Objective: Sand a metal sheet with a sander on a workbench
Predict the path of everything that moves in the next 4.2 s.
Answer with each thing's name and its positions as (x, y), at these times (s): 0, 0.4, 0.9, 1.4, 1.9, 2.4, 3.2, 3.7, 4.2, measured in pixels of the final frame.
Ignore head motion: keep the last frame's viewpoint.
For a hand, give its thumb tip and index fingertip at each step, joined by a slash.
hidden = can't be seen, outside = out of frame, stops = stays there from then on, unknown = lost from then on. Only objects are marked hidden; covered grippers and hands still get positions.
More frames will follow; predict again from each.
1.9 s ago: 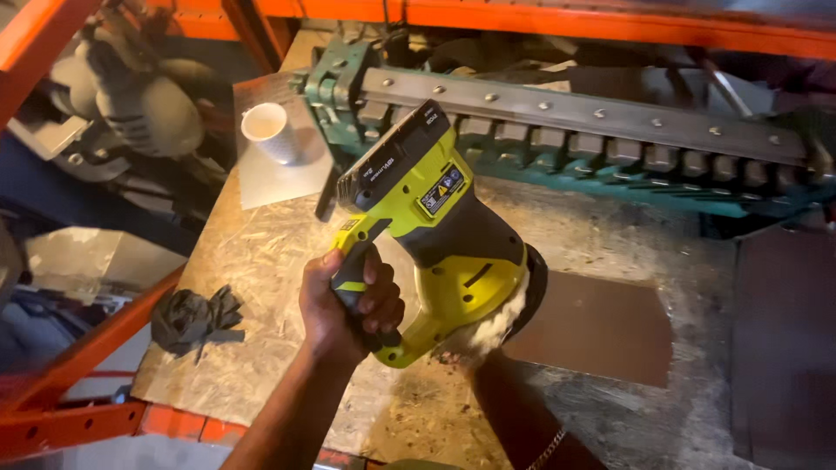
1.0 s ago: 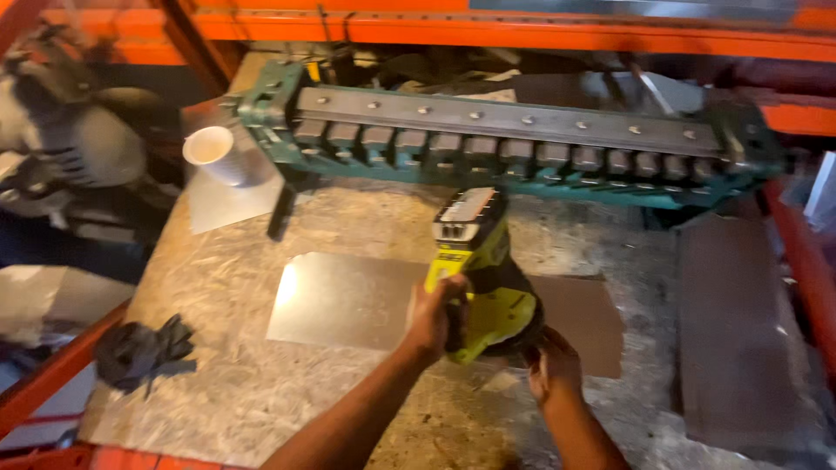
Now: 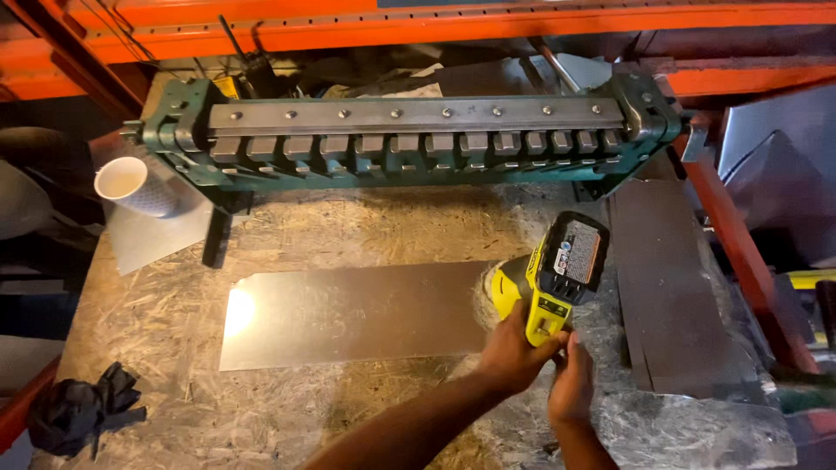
left hand: (565, 336)/(543, 319) (347, 316)/(349, 299) (291, 326)/(262, 296) (292, 327)/(255, 299) stops
right hand: (578, 337)/(560, 322) (565, 326)/(545, 327) (564, 335)/(545, 346) (557, 343)/(541, 331) (568, 336)/(548, 334) (567, 334)/(550, 340) (532, 330)/(552, 337) (523, 312)/(534, 326) (524, 332)/(538, 341)

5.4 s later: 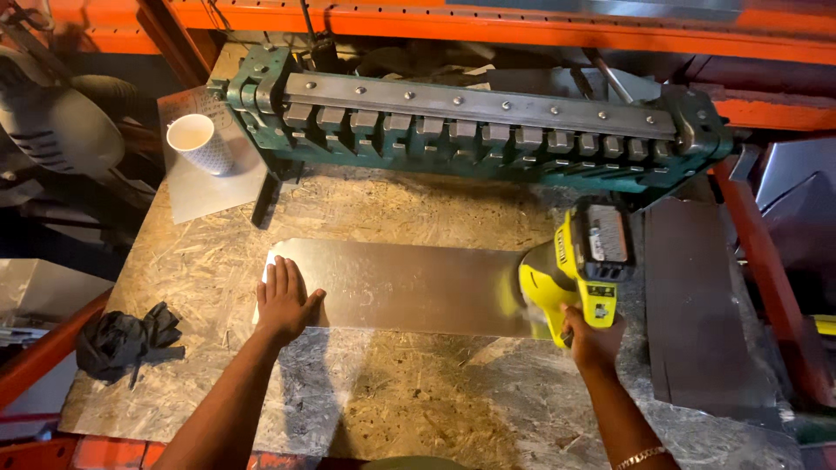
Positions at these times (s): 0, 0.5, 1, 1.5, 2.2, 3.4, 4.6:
yellow-green and black cordless sander: (579, 269) (561, 283) (568, 265) (547, 275) (581, 278) (495, 265) (562, 266)
right hand: (561, 309)/(573, 316) (550, 328)/(556, 346) (551, 303)/(559, 317) (529, 311)/(540, 325) (567, 320)/(574, 333) (491, 313)/(500, 324) (545, 306)/(556, 314)

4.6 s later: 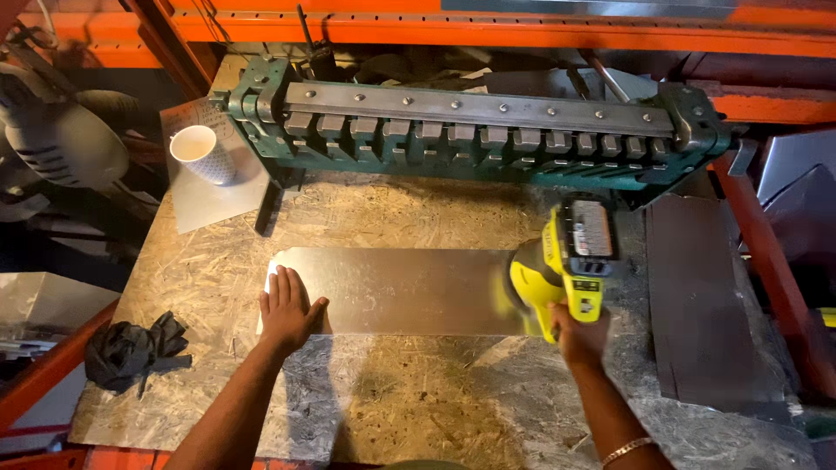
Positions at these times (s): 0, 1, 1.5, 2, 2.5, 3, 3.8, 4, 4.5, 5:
yellow-green and black cordless sander: (564, 265) (534, 271) (598, 282) (567, 292) (480, 282) (479, 291) (593, 296) (607, 294) (574, 278) (493, 256)
right hand: (549, 305)/(560, 313) (529, 318)/(539, 323) (585, 327)/(589, 347) (559, 342)/(562, 348) (475, 333)/(479, 335) (484, 343)/(486, 342) (581, 347)/(583, 360) (593, 341)/(603, 345) (563, 324)/(568, 338) (484, 304)/(495, 307)

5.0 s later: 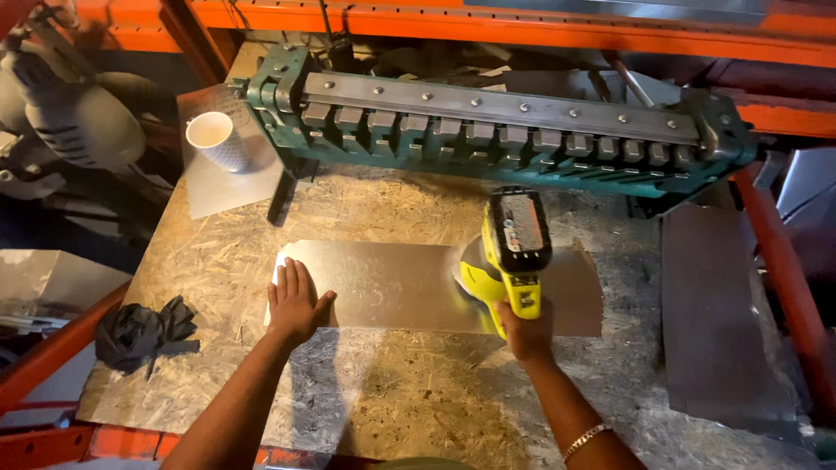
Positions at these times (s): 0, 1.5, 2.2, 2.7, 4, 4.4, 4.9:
yellow-green and black cordless sander: (506, 257) (509, 262) (580, 273) (522, 267) (465, 274) (526, 272) (557, 286)
right hand: (493, 305)/(504, 308) (506, 308)/(515, 313) (558, 314)/(563, 330) (509, 311)/(515, 326) (470, 326)/(475, 331) (518, 323)/(524, 331) (549, 336)/(552, 341)

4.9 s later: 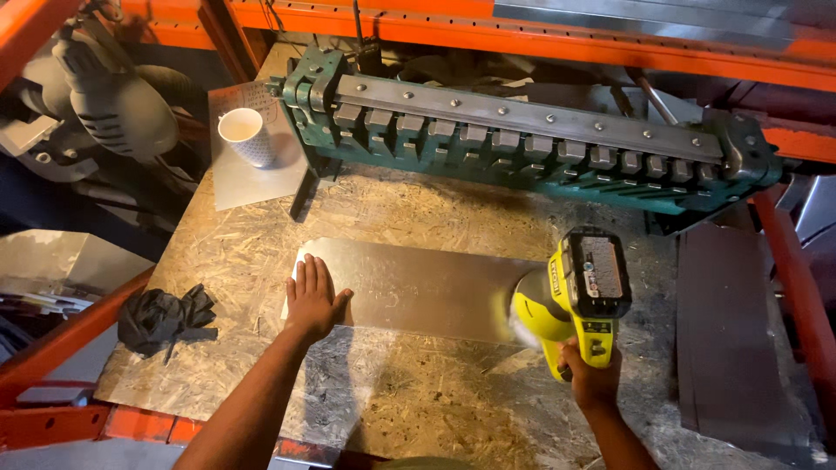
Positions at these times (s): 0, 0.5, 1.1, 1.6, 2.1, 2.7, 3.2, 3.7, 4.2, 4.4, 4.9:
yellow-green and black cordless sander: (572, 296) (514, 293) (424, 282) (429, 291) (524, 299) (577, 305) (522, 298) (421, 294) (426, 287) (460, 284) (552, 279)
right hand: (563, 346)/(565, 351) (506, 345)/(513, 349) (429, 339)/(434, 338) (434, 347)/(435, 342) (526, 353)/(532, 350) (567, 358)/(572, 374) (516, 355)/(523, 355) (428, 353)/(428, 345) (423, 344)/(442, 320) (455, 338)/(473, 328) (543, 326)/(554, 331)

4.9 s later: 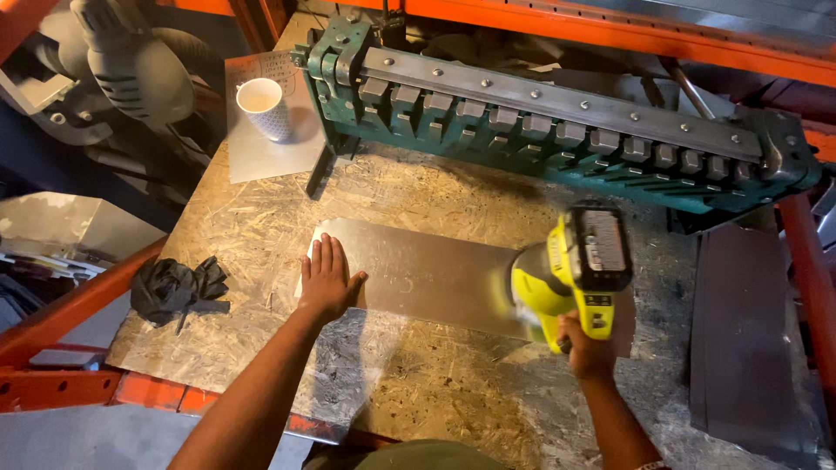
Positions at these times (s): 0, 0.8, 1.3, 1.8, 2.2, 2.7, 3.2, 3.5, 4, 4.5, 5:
yellow-green and black cordless sander: (572, 273) (581, 263) (495, 245) (465, 247) (532, 259) (597, 274) (586, 274) (538, 260) (459, 238) (470, 242) (559, 270)
right hand: (559, 320)/(570, 326) (562, 310)/(571, 317) (484, 291)/(496, 292) (461, 300)/(468, 299) (521, 308)/(527, 311) (567, 314)/(584, 324) (554, 315)/(565, 325) (517, 307)/(529, 312) (434, 289)/(449, 287) (451, 295)/(464, 292) (535, 311)/(550, 317)

